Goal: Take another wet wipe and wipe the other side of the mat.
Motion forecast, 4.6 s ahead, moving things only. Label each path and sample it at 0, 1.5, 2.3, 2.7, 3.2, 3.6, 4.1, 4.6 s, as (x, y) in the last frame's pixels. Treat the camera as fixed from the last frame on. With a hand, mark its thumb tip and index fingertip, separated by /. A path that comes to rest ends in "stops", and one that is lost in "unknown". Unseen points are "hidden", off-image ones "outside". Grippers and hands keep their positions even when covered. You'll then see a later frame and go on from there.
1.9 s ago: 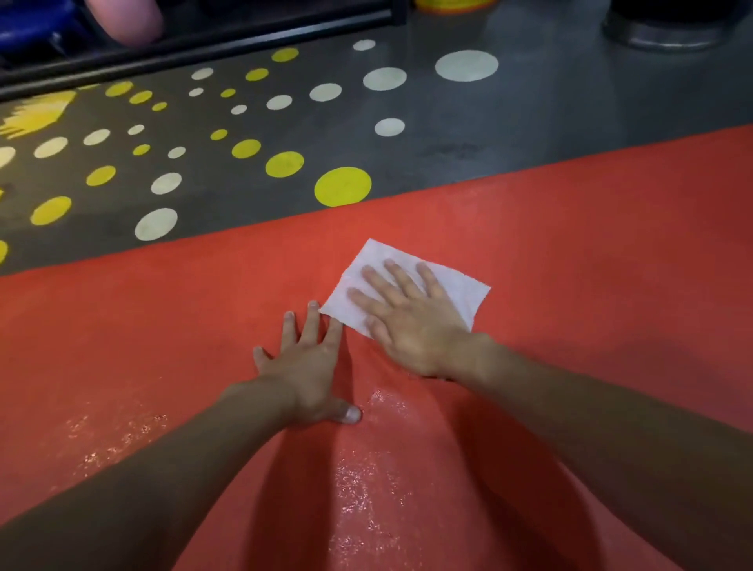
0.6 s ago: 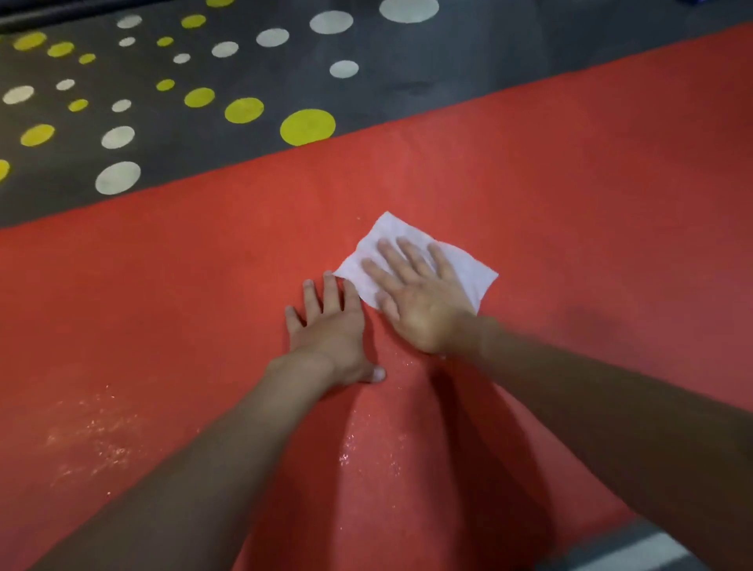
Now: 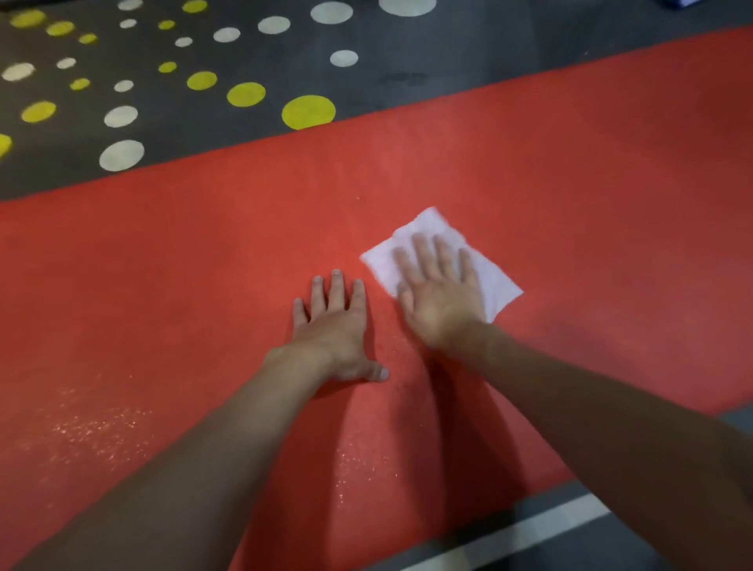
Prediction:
white wet wipe: (441, 272) (530, 363) (430, 453) (438, 402) (404, 383) (383, 366) (408, 293) (360, 297)
left hand: (388, 375)/(357, 275) (397, 424)/(379, 318) (347, 381)/(321, 309) (324, 390)/(290, 299) (309, 384)/(295, 300) (301, 383)/(271, 295) (290, 364)/(269, 278) (287, 340)/(263, 260)
right hand: (404, 281)/(401, 243) (494, 370)/(487, 328) (390, 488)/(376, 431) (407, 431)/(387, 388) (363, 410)/(358, 361) (350, 408)/(330, 369) (367, 305)/(370, 270) (332, 325)/(315, 299)

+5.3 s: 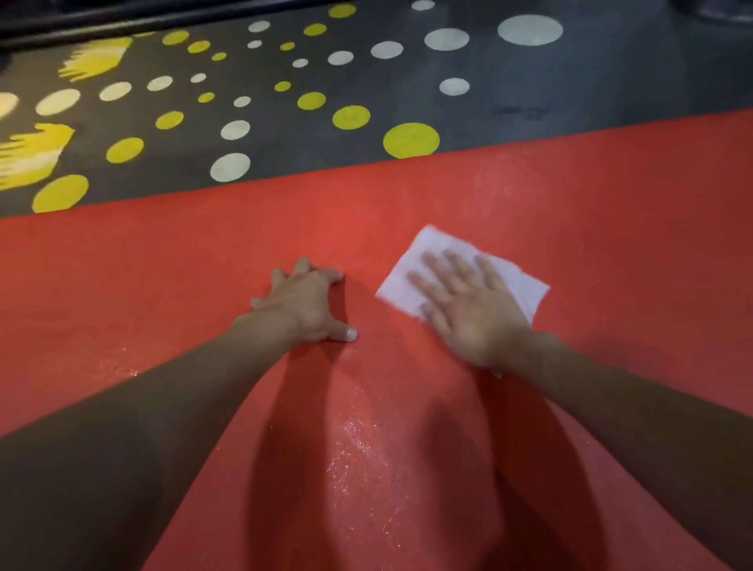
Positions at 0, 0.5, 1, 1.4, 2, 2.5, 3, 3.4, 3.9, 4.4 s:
white wet wipe: (462, 292) (450, 264) (467, 232) (460, 210) (453, 179) (362, 196) (418, 190) (398, 214) (404, 240) (404, 281)
left hand: (359, 343)/(344, 273) (333, 255)/(331, 239) (334, 234)/(326, 203) (332, 233)/(328, 203) (329, 234)/(330, 204) (324, 228)/(315, 197) (321, 223)/(314, 194) (321, 222)/(316, 196) (323, 224)/(318, 200) (344, 329)/(344, 250)
right hand: (428, 302)/(413, 269) (405, 273)/(405, 237) (428, 231)/(434, 208) (415, 207)/(431, 184) (419, 167)/(430, 147) (333, 203)/(330, 181) (381, 189)/(389, 163) (359, 224)/(363, 197) (377, 246)/(373, 223) (355, 300)/(358, 267)

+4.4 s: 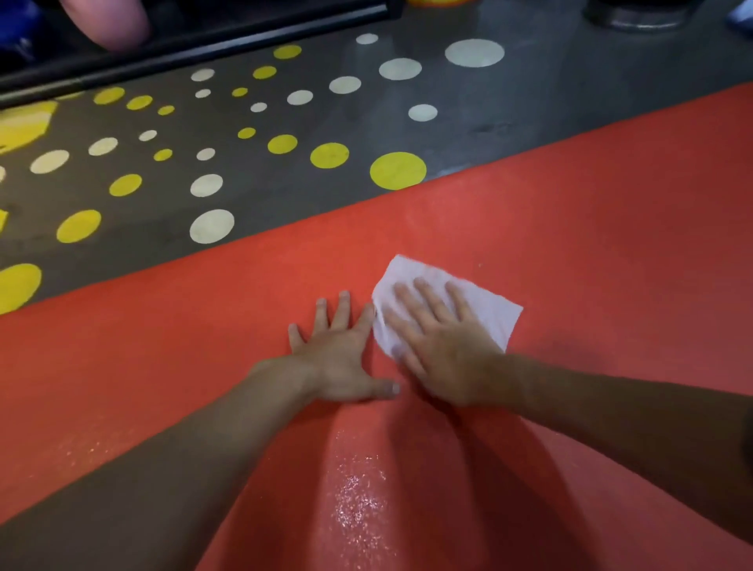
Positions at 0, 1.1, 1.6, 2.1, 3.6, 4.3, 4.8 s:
white wet wipe: (444, 317) (503, 402) (521, 479) (589, 535) (474, 565) (457, 478) (415, 486)
left hand: (396, 381)/(370, 296) (404, 535)/(386, 383) outside/(396, 426) outside/(411, 485) outside/(297, 447) (313, 516)/(291, 431) (301, 461)/(283, 393)
right hand: (400, 348)/(388, 311) (473, 432)/(449, 385) (474, 526)/(464, 455) (544, 558)/(516, 487) outside/(406, 547) (415, 517)/(394, 457) (371, 540)/(353, 479)

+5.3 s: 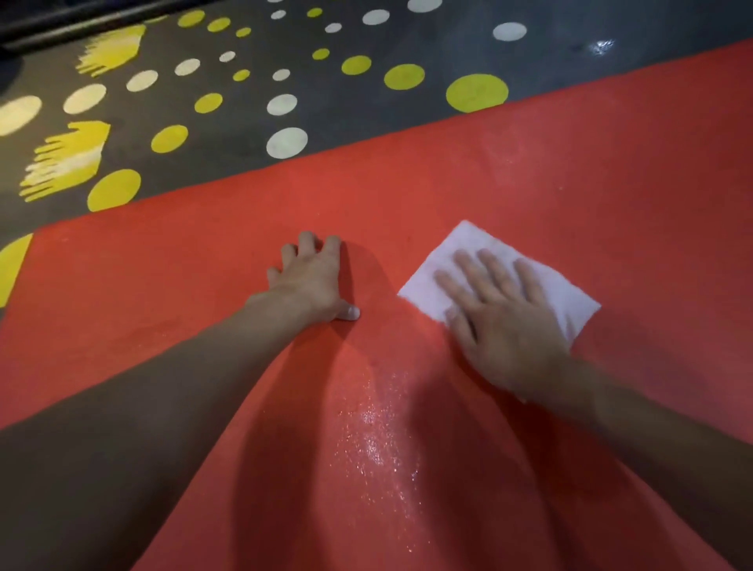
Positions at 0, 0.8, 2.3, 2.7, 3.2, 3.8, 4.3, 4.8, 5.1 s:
white wet wipe: (498, 300) (450, 258) (414, 151) (390, 167) (403, 178) (398, 233) (412, 259) (386, 334) (384, 370)
left hand: (358, 318)/(338, 246) (337, 248)/(327, 214) (326, 229)/(315, 199) (321, 227)/(303, 198) (313, 225)/(303, 202) (307, 221)/(299, 199) (314, 228)/(321, 213) (325, 348)/(321, 287) (323, 433)/(320, 315)
right hand: (453, 314)/(444, 277) (405, 276)/(406, 246) (377, 145)/(381, 126) (347, 171)/(343, 145) (367, 178)/(373, 161) (362, 248)/(365, 223) (363, 266)/(379, 236) (332, 355)/(332, 315) (323, 396)/(331, 348)

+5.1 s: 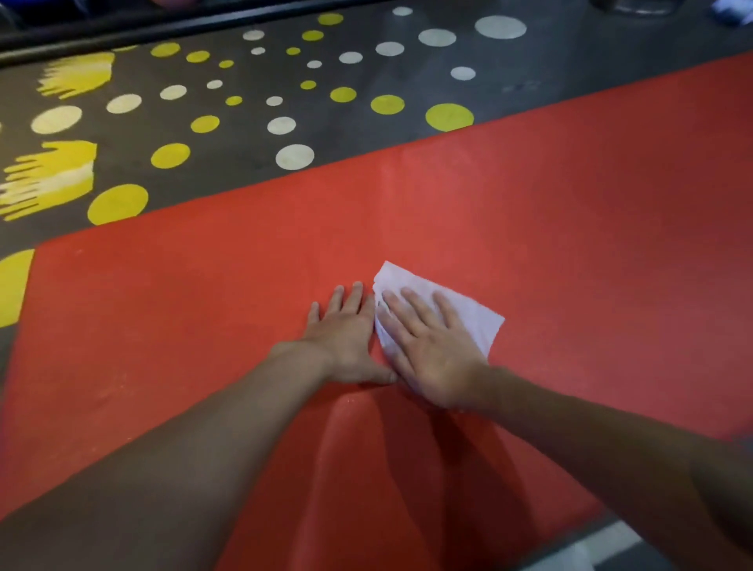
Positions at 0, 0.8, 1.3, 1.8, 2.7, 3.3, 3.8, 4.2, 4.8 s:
white wet wipe: (435, 320) (524, 358) (523, 430) (526, 431) (461, 399) (416, 376) (434, 309) (386, 318) (380, 268)
left hand: (396, 377)/(371, 286) (407, 446)/(385, 326) (409, 442)/(390, 332) (381, 434)/(354, 329) (339, 404)/(317, 314) (328, 374)/(317, 309) (316, 348)/(303, 282) (307, 318)/(289, 267) (294, 300)/(277, 245)
right hand: (391, 347)/(381, 314) (491, 375)/(476, 338) (480, 456)/(475, 402) (489, 445)/(481, 396) (430, 427)/(415, 384) (391, 406)/(372, 370) (392, 324)/(400, 293) (357, 344)/(349, 312) (344, 280)/(342, 256)

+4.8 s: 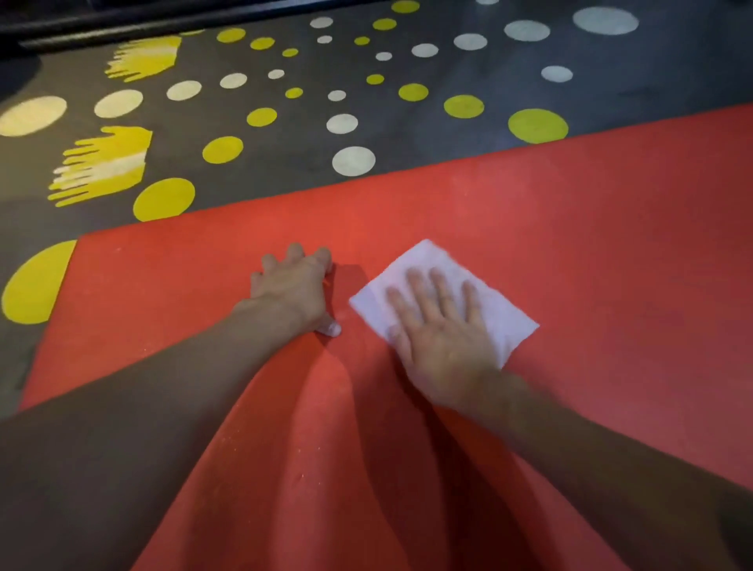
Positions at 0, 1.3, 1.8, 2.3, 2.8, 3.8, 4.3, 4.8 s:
white wet wipe: (444, 313) (401, 212) (389, 201) (362, 247) (398, 245) (424, 315) (390, 406) (478, 444)
left hand: (337, 339)/(325, 269) (321, 301)/(313, 219) (321, 300)/(286, 222) (315, 342)/(294, 250) (313, 389)/(289, 279) (330, 502)/(289, 375) outside/(295, 420) outside/(314, 459)
right hand: (400, 324)/(398, 289) (364, 215)/(365, 186) (362, 200)/(363, 175) (323, 263)/(313, 234) (369, 253)/(372, 220) (386, 327)/(387, 288) (348, 457)/(332, 408) (424, 457)/(425, 395)

